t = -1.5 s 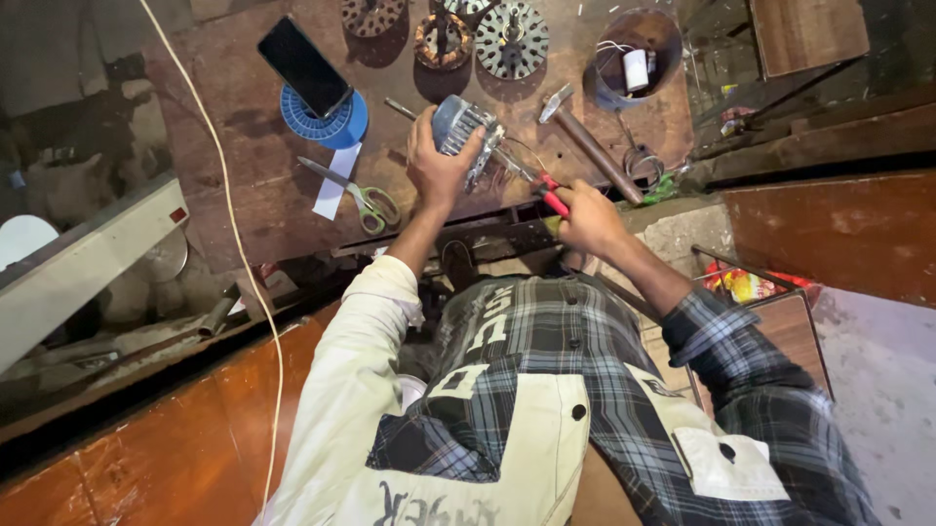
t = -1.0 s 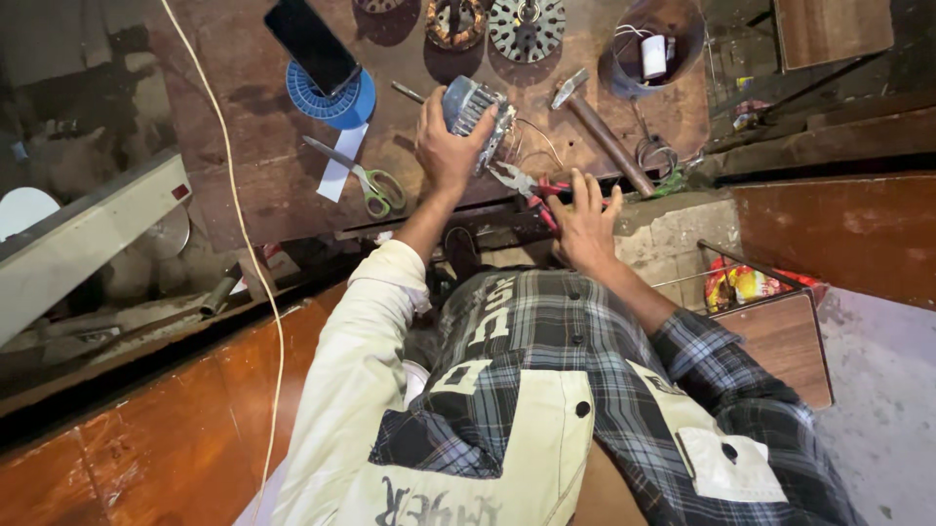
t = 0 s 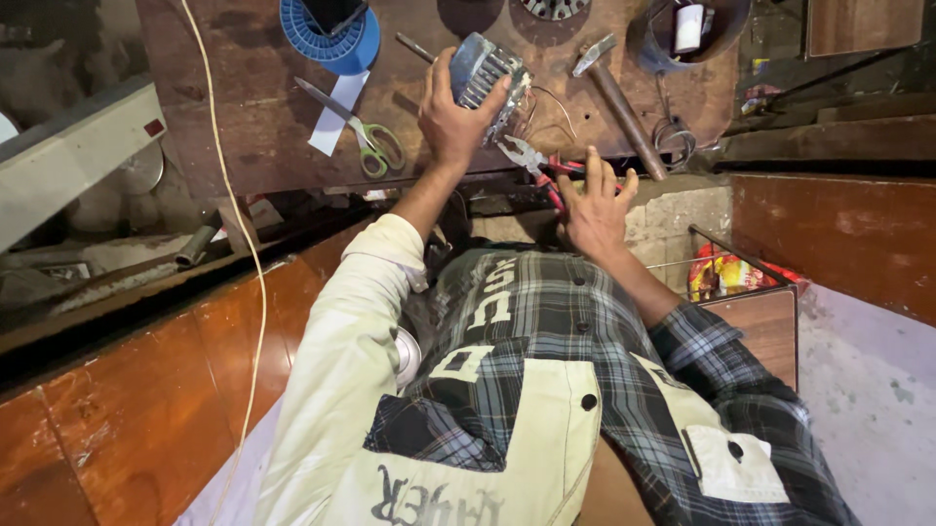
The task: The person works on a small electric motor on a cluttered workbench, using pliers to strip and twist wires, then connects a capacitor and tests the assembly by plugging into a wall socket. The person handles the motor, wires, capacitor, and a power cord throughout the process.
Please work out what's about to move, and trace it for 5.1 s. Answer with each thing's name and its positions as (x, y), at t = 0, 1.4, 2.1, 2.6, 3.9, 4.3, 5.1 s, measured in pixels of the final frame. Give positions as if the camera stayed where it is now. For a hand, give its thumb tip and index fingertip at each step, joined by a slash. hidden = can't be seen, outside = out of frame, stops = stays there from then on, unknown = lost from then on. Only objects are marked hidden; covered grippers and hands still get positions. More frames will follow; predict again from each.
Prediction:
blue and silver electric motor: (487, 79) (497, 62) (490, 65) (487, 65) (485, 79) (486, 82) (499, 80)
red-handled pliers: (541, 169) (542, 160) (541, 151) (539, 159) (562, 133) (561, 140) (590, 108)
left hand: (504, 80)/(451, 49) (518, 51)/(463, 21) (506, 34)/(458, 16) (500, 41)/(460, 18) (487, 73)/(455, 38) (492, 79)/(455, 40) (508, 110)/(445, 29)
right hand: (559, 218)/(560, 169) (562, 199)/(556, 163) (557, 195)/(553, 163) (554, 195)/(545, 180) (566, 183)/(573, 143) (586, 185)/(564, 173) (561, 144)/(577, 112)

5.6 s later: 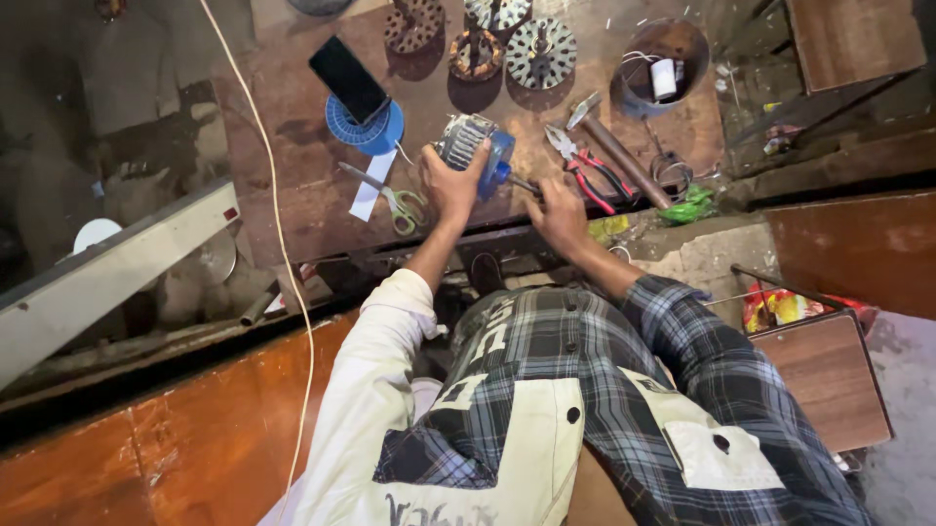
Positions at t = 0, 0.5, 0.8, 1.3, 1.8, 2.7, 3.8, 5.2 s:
blue and silver electric motor: (475, 152) (470, 158) (467, 157) (467, 156) (466, 151) (483, 144) (497, 140) (487, 141)
wooden-handled hammer: (619, 152) (619, 152) (619, 152) (612, 150) (585, 162) (550, 188) (550, 198) (555, 204)
left hand: (488, 146)/(443, 152) (479, 156)/(436, 153) (475, 154)/(432, 151) (476, 153)/(433, 153) (465, 144)/(414, 137) (473, 139)/(461, 128) (474, 135)/(463, 119) (461, 133)/(466, 132)
right hand: (523, 197)/(536, 186) (544, 180)/(543, 194) (518, 208)/(530, 190) (584, 160)/(591, 157) (585, 178)/(587, 182) (560, 209)/(549, 218) (552, 207)/(543, 224) (558, 217)/(548, 233)

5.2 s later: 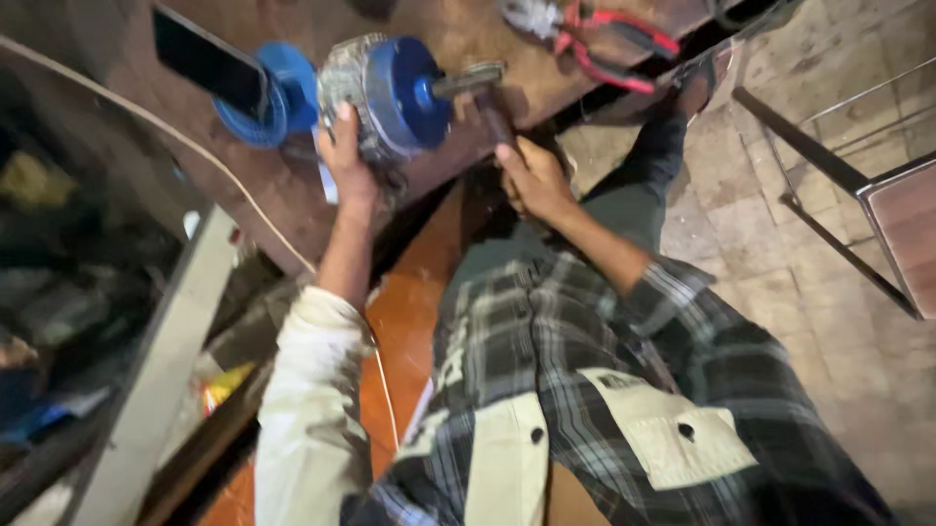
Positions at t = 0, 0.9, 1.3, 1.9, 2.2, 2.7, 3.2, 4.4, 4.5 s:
blue and silver electric motor: (382, 98) (370, 95) (382, 101) (392, 108) (412, 94) (422, 87) (418, 98) (437, 99) (439, 83)
wooden-handled hammer: (499, 131) (479, 124) (510, 104) (545, 43) (574, 23) stops
left hand: (342, 109)/(356, 95) (332, 116)/(330, 93) (345, 114)/(340, 90) (362, 121)/(355, 87) (378, 112)/(360, 71) (377, 117)/(361, 72) (380, 120)/(362, 79) (490, 137)/(504, 136) (500, 146)/(506, 137)
right hand: (502, 151)/(502, 169) (468, 159)/(486, 154) (491, 126)/(490, 146) (540, 88)/(546, 45) (476, 166)/(476, 132) (500, 118)/(506, 136) (471, 159)/(476, 131) (471, 115)/(432, 68) (475, 99)/(462, 47)

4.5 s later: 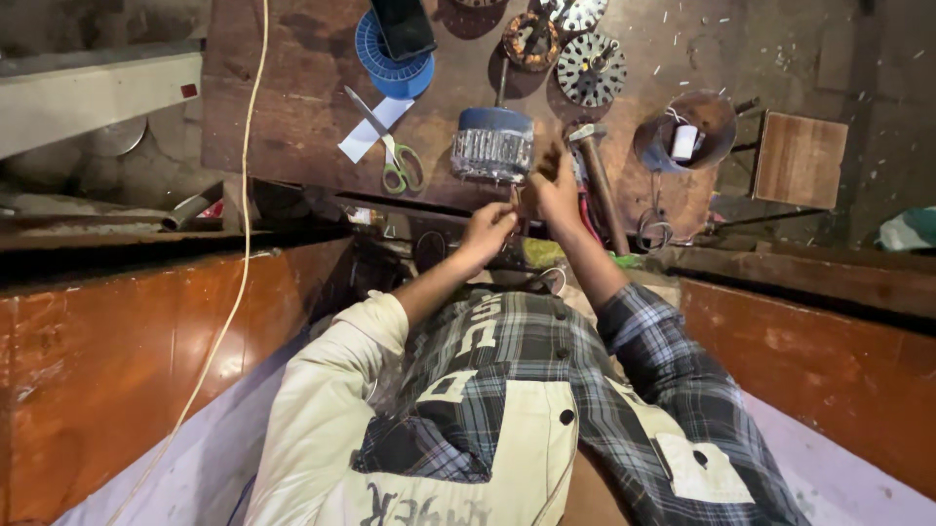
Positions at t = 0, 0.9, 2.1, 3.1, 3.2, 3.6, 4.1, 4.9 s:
left hand: (516, 215)/(517, 213) (507, 199)/(512, 197) (528, 201)/(530, 199) (473, 208)/(470, 204) (479, 218)/(477, 214) (494, 214)/(497, 209) (510, 198)/(512, 203) (511, 194)/(515, 201)
right hand: (534, 173)/(549, 138) (520, 203)/(518, 200) (536, 213)/(537, 211) (513, 212)/(536, 193) (505, 201)/(521, 184) (524, 227)/(528, 220) (514, 218)/(527, 204) (539, 187)/(536, 176)

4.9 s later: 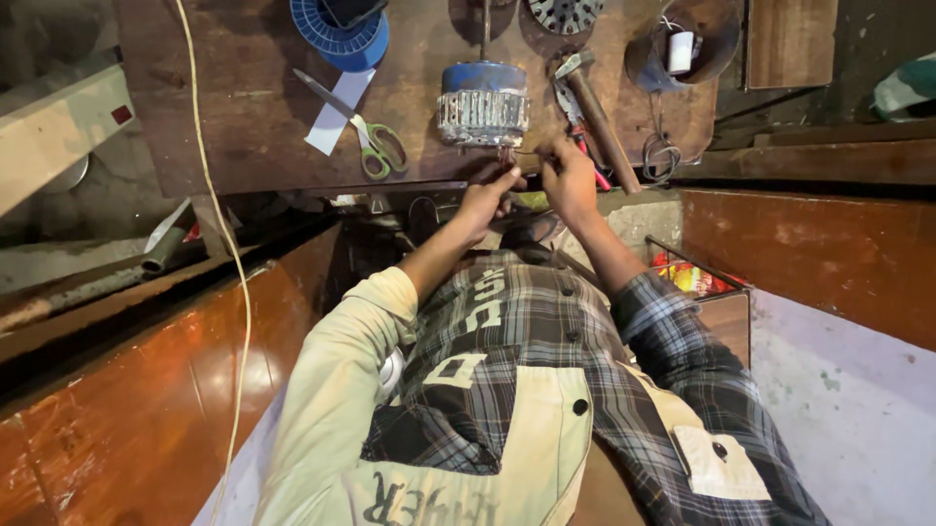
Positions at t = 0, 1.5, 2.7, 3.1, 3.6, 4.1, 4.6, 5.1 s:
left hand: (516, 172)/(520, 177) (537, 189)/(546, 169) (538, 181)/(543, 170) (536, 183)/(540, 173) (538, 186)/(540, 179) stops
right hand: (548, 162)/(542, 150) (558, 189)/(557, 181) (548, 192)/(552, 179) (549, 193)/(554, 180) (550, 189)/(556, 182) (543, 199)/(547, 192) (544, 195)/(547, 193) (547, 191)/(539, 199)

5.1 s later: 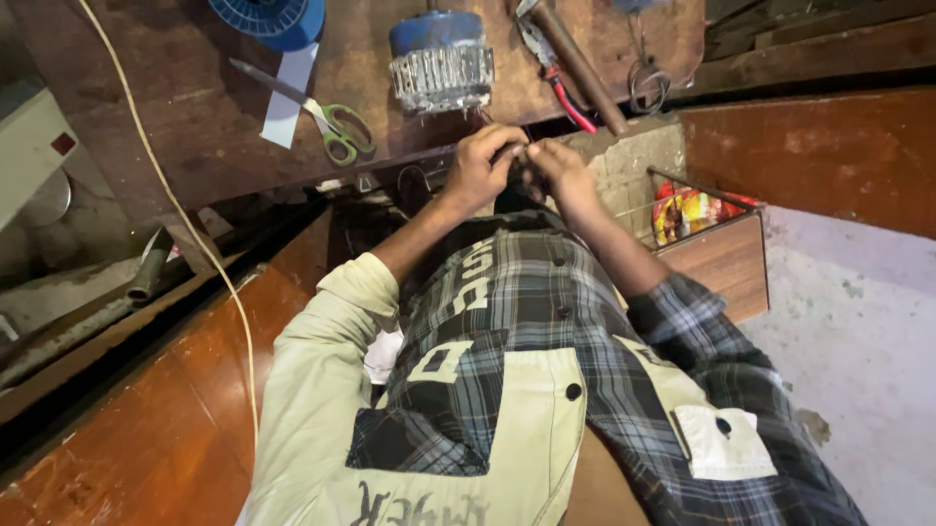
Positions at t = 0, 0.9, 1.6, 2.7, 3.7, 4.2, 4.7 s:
white capacitor with two leads: hidden hidden outside (526, 149) (454, 214) (454, 233) (435, 258)
left hand: (518, 148)/(523, 138) (488, 196)/(474, 156) (530, 145)/(526, 121) (451, 77)/(475, 81) (430, 268)/(404, 229) (422, 277)/(411, 250) (413, 313)/(386, 290)
right hand: (528, 148)/(521, 158) outside outside (507, 153)/(508, 131) (482, 241)/(451, 188) (479, 258)/(440, 207) (457, 297)/(411, 234)

